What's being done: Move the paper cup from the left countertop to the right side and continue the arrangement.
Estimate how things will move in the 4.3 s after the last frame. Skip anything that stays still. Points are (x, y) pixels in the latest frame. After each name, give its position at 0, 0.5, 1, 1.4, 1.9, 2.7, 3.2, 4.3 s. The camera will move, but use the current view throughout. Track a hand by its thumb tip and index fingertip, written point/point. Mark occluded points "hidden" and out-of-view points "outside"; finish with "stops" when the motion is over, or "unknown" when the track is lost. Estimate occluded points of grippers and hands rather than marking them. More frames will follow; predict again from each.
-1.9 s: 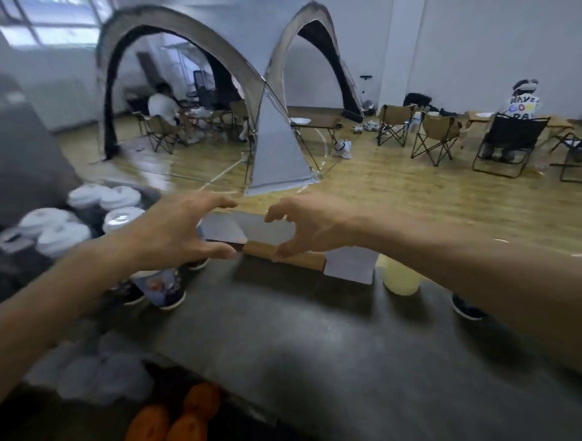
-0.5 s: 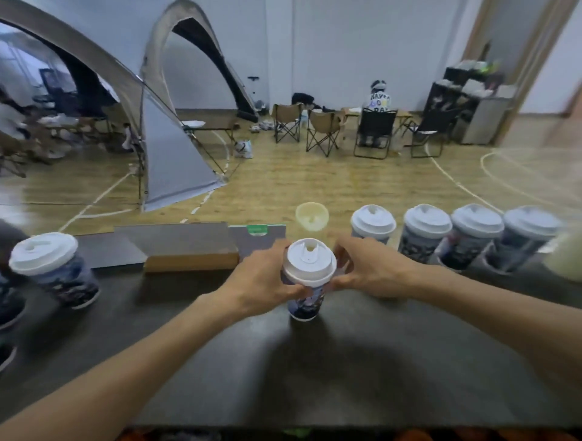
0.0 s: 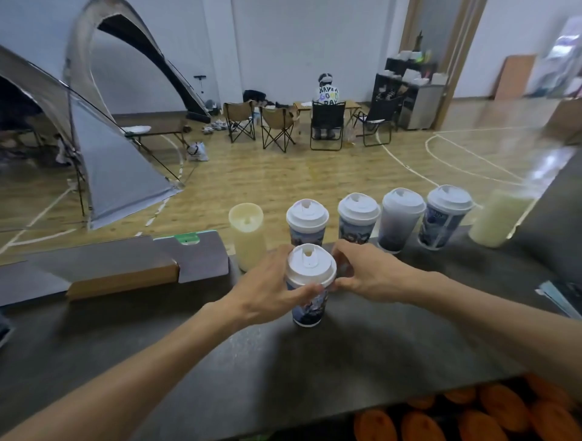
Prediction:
left hand: (324, 284)/(310, 256) (317, 288)/(297, 244) (319, 289)/(300, 240) (319, 289)/(299, 240) (320, 289)/(298, 244) (300, 282)/(296, 251) (283, 269)/(291, 259) (314, 299)/(304, 250)
right hand: (323, 286)/(330, 264) (315, 244)/(327, 256) (316, 248)/(314, 259) (328, 268)/(319, 254) (322, 285)/(304, 251) (322, 289)/(306, 247) (320, 285)/(306, 241) (321, 288)/(306, 252)

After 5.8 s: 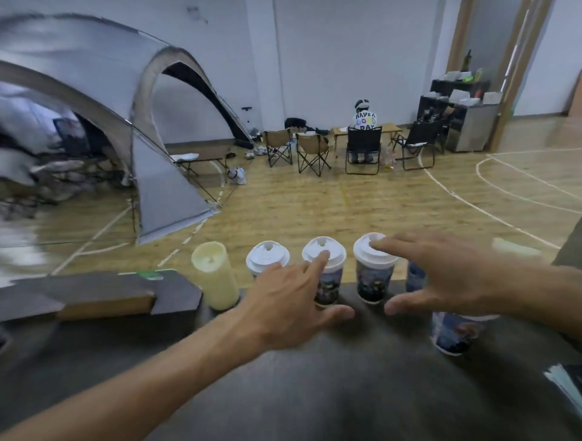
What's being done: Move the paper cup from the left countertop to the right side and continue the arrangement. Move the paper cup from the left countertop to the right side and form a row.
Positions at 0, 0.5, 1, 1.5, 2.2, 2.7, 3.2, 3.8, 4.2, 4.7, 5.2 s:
blue printed paper cup with white lid: hidden outside outside outside (85, 356) (113, 360) (134, 358) (132, 358) (121, 359) (110, 361) (114, 361)
left hand: (356, 305)/(334, 240) outside outside outside (131, 354)/(157, 307) (147, 361)/(172, 311) (156, 363)/(183, 312) (157, 363)/(184, 311) (156, 364)/(182, 311) (158, 365)/(182, 315) (149, 359)/(181, 320)
right hand: (379, 312)/(360, 239) (10, 348)/(31, 282) outside outside (133, 359)/(142, 314) (178, 326)/(176, 315) (187, 303)/(190, 315) (194, 321)/(196, 327) (169, 359)/(166, 320) (160, 362)/(149, 315) (153, 365)/(164, 304)

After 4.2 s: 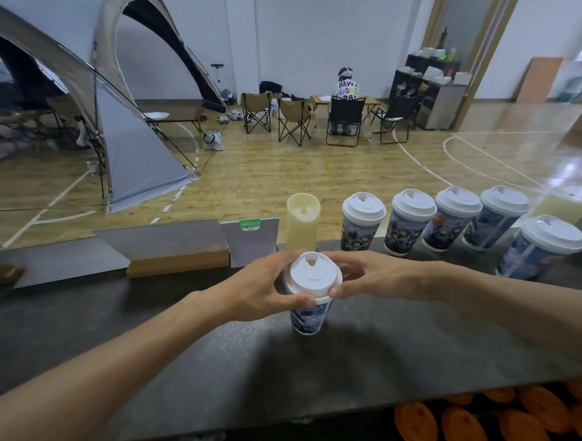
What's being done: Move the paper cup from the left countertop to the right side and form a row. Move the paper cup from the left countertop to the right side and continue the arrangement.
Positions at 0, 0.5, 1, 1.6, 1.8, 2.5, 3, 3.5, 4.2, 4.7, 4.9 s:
blue printed paper cup with white lid: (311, 293) (312, 292) (313, 293) (311, 292) (311, 292) (348, 288) (497, 255) (499, 247) (488, 245) stops
left hand: (316, 301)/(315, 255) (318, 302)/(318, 257) (309, 296)/(320, 262) (295, 256)/(304, 268) (298, 255)/(300, 271) (357, 302)/(336, 255) (500, 264)/(458, 244) (511, 249)/(468, 234) (412, 237)/(370, 196) (21, 293)/(8, 243) outside
right hand: (327, 296)/(304, 263) (326, 298)/(308, 255) (326, 299)/(303, 247) (329, 297)/(309, 246) (329, 297)/(311, 246) (354, 306)/(351, 261) (502, 266)/(491, 239) (509, 253)/(499, 231) (424, 244)/(403, 198) (64, 287)/(85, 238) outside

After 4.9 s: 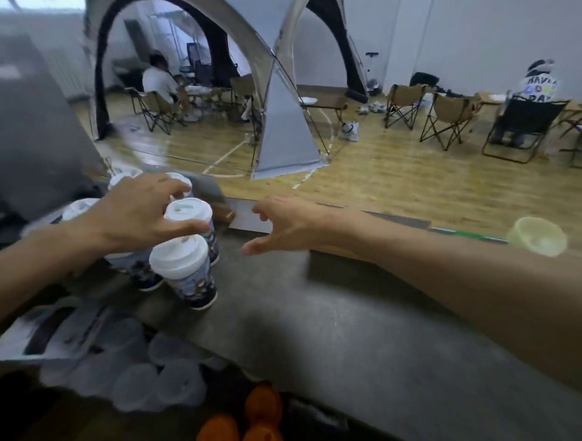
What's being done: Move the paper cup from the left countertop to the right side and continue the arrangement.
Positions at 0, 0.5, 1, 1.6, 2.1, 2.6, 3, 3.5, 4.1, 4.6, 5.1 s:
blue printed paper cup with white lid: (186, 271) (192, 270) (366, 289) (511, 320) (502, 320) (501, 321) (512, 323) (516, 323) (528, 326) (538, 327) (531, 326)
left hand: (213, 227)/(194, 197) (178, 276)/(180, 243) (372, 311)/(353, 261) (544, 346)/(498, 291) (499, 264)/(488, 285) (509, 270)/(497, 289) (513, 271)/(505, 292) (508, 271)/(498, 291) (521, 322)/(535, 284) (502, 302)/(537, 284) (494, 278)/(511, 283)
right hand: (241, 249)/(254, 214) (185, 278)/(197, 252) (384, 302)/(372, 269) (571, 340)/(522, 295) (541, 284)/(560, 315) (542, 288)/(527, 302) (564, 324)/(529, 293) (558, 336)/(527, 290) (562, 333)/(524, 283) (567, 330)/(551, 284) (563, 332)/(549, 283)

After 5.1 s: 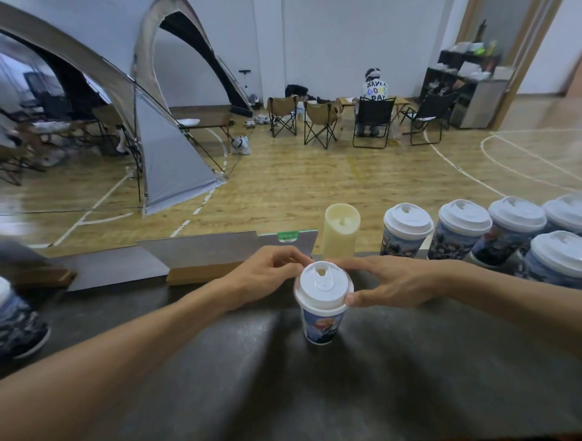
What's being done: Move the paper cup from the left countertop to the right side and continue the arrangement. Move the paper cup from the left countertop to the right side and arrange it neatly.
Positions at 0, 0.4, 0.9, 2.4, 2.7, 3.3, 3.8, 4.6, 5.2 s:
blue printed paper cup with white lid: (323, 302) (325, 303) (348, 299) (500, 272) stops
blue printed paper cup with white lid: hidden hidden hidden hidden outside outside (4, 307) (321, 293) (314, 295)
left hand: (301, 267)/(313, 268) (303, 264)/(317, 270) (349, 317)/(331, 268) (385, 283)/(345, 224) (112, 312)/(95, 286) outside (35, 312)/(42, 269) (332, 303)/(336, 255) (314, 307)/(315, 258)
right hand: (343, 298)/(324, 262) (340, 301)/(315, 268) (353, 316)/(353, 272) (388, 287)/(355, 225) (163, 312)/(159, 261) outside (62, 298)/(57, 282) (326, 307)/(351, 277) (335, 260)/(332, 270)

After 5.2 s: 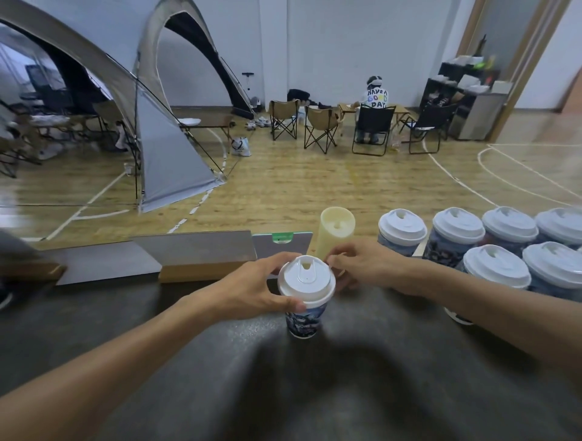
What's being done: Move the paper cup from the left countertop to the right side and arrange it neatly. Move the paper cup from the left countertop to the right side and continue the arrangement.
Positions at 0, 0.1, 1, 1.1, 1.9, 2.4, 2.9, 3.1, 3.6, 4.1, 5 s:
blue printed paper cup with white lid: (306, 296) (305, 296) (305, 296) (305, 297) (306, 299) (302, 297) (303, 296) (305, 296) (308, 296) (419, 288) (430, 282)
left hand: (306, 308)/(308, 259) (306, 307)/(308, 259) (306, 307)/(307, 258) (307, 308)/(308, 259) (304, 306)/(303, 254) (287, 282)/(298, 256) (282, 258)/(296, 257) (288, 263)/(296, 272) (308, 308)/(297, 258) (416, 298)/(405, 262) (412, 294)/(389, 241)
right hand: (329, 262)/(325, 272) (318, 255)/(320, 267) (330, 283)/(312, 263) (330, 286)/(311, 261) (314, 298)/(317, 247) (315, 296)/(317, 250) (315, 296)/(315, 252) (317, 296)/(316, 255) (313, 297)/(313, 258) (425, 298)/(431, 269) (431, 283)/(420, 240)

